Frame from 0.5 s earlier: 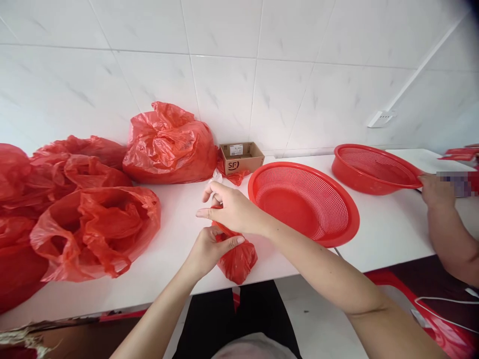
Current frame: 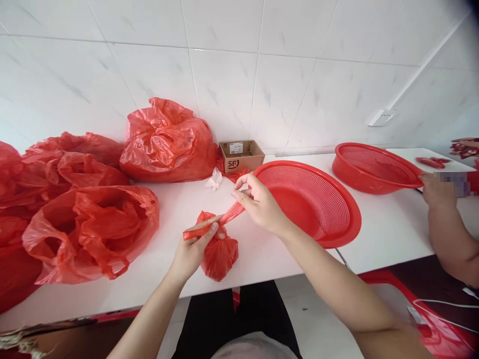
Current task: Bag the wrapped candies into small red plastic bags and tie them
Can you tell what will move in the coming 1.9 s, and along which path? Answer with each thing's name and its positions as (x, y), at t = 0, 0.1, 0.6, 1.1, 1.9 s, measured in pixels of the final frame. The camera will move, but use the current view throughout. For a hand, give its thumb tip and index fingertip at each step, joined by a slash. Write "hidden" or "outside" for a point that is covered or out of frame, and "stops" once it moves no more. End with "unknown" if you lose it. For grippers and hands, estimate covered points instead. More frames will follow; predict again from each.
left hand: (216, 223)/(222, 217) (214, 224)/(219, 218) (217, 241)/(215, 238) (212, 235)/(213, 230) (206, 235)/(200, 219)
right hand: (233, 195)/(237, 196) (237, 201)/(240, 201) (224, 234)/(216, 223) (219, 235)/(216, 233) (228, 244)/(228, 223)

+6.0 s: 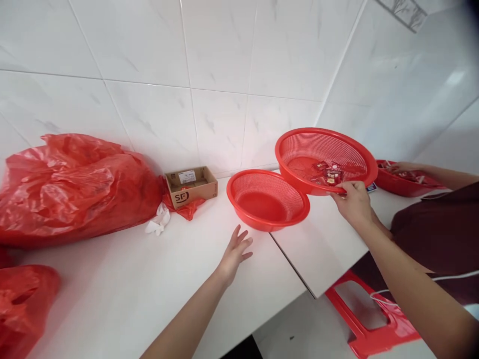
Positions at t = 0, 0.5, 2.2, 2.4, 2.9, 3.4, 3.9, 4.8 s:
small red plastic bag: hidden hidden hidden outside (179, 303) (151, 300) (137, 355) (164, 332)
red plastic colander basket: (267, 199) (267, 198) (307, 182) stops
red plastic colander basket: (326, 162) (313, 173) (239, 216) stops
left hand: (251, 237)/(240, 226) (256, 215)/(243, 202) unknown
right hand: (330, 193)/(334, 187) (321, 197)/(326, 193) (160, 353)/(152, 346) outside/(121, 340) (227, 260)/(229, 262) (187, 293)/(194, 275) (171, 313)/(164, 310) (203, 279)/(213, 279)

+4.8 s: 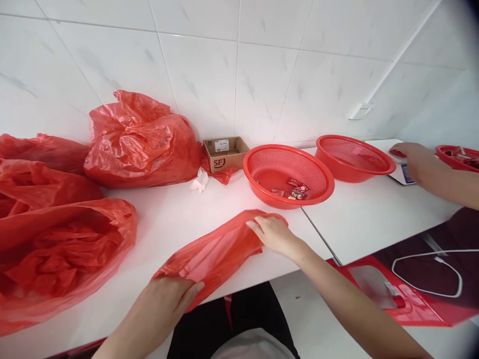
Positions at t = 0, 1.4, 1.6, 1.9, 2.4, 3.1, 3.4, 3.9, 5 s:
small red plastic bag: (217, 255) (226, 267) (227, 268) (229, 270) (234, 263) (230, 256) (233, 257) (236, 257) (234, 260)
red wrapped candy with black lettering: hidden hidden (253, 184) (253, 184) (253, 185) (224, 246) stops
red wrapped candy with black lettering: hidden hidden hidden hidden hidden (247, 224) (249, 267) stops
red wrapped candy with gold emblem: hidden hidden hidden hidden (281, 207) (281, 207) (281, 207) (280, 206) (235, 251)
left hand: (198, 278)/(191, 304) (192, 274)/(192, 257) unknown
right hand: (245, 227)/(250, 231) (277, 208)/(275, 195) (279, 196)/(273, 182) (278, 210)/(267, 204) (256, 200)/(248, 189) (230, 228)/(226, 218) (238, 223)/(235, 227) (282, 212)/(275, 204) (285, 212)/(279, 204)

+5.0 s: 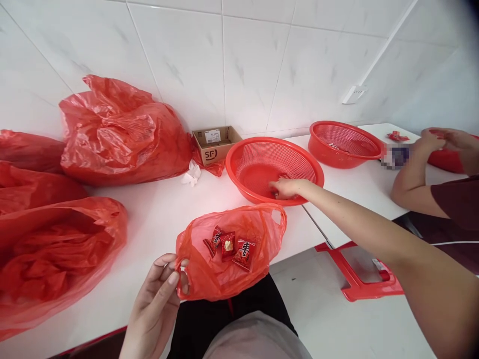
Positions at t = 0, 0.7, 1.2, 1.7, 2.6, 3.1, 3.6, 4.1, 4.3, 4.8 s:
small red plastic bag: (228, 252) (228, 253) (226, 255) (228, 254) (223, 257) (227, 264) (197, 265) (179, 271) (187, 260) (194, 232)
red wrapped candy with cream label: (276, 193) (223, 260) (223, 260) (223, 260) (223, 260) (223, 260) hidden hidden hidden hidden
small red wrapped candy: hidden (248, 187) (229, 244) (229, 244) hidden hidden hidden hidden hidden hidden
red wrapped candy with white pattern: hidden hidden (280, 186) (231, 240) (231, 240) (231, 240) hidden hidden hidden hidden
red and gold wrapped candy: hidden hidden hidden hidden (224, 242) (213, 272) hidden hidden hidden hidden
left hand: (180, 271)/(177, 260) (180, 264)/(177, 253) (177, 273)/(172, 261) (177, 268)/(173, 257) (166, 270)/(161, 260) (175, 289)/(175, 279) (21, 159)/(40, 171) (189, 168)/(188, 201) (182, 166)/(184, 196) (177, 203)/(192, 202)
right hand: (279, 201)/(273, 193) (245, 189)/(243, 188) (280, 198)/(276, 193) (240, 193)/(234, 179) (247, 216)/(232, 208) (282, 232)/(269, 215) (268, 134)/(266, 117) (140, 179)/(137, 163) (198, 180)/(192, 174) (193, 184)/(177, 184)

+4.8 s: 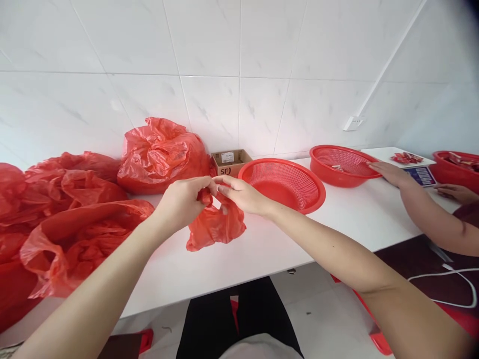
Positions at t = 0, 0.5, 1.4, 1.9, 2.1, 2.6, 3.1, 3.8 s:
small red plastic bag: (216, 221) (212, 236) (207, 251) (223, 258) (225, 260) (226, 242) (224, 246) (225, 249)
left hand: (206, 199)/(215, 199) (203, 215)/(201, 220) (199, 207)/(213, 212) (235, 234)/(229, 242) (233, 232)/(222, 243) (229, 236)/(219, 225) (209, 249)/(211, 240) (221, 250)/(222, 232)
right hand: (218, 186)/(207, 186) (228, 188)/(241, 196) (200, 235)/(201, 227) (217, 180)/(224, 203) (217, 180)/(225, 202) (240, 214)/(245, 204) (241, 227)/(235, 225) (237, 231)/(230, 227)

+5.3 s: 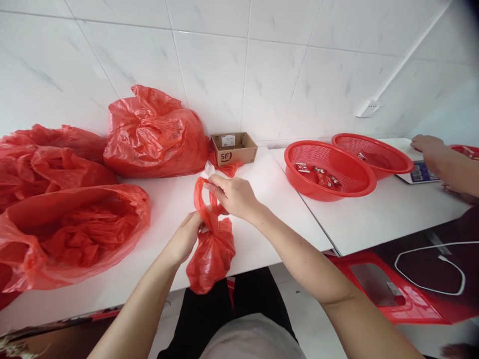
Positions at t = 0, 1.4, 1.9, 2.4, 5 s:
small red plastic bag: (211, 251) (225, 227) (220, 235) (219, 247) hidden
left hand: (211, 213)/(203, 228) (225, 225)/(220, 221) (216, 219)/(210, 210) (212, 225)/(220, 218) unknown
right hand: (205, 184)/(208, 192) (231, 215)/(227, 205) (225, 229)/(221, 232) (225, 224)/(225, 226) (239, 241)/(241, 241)

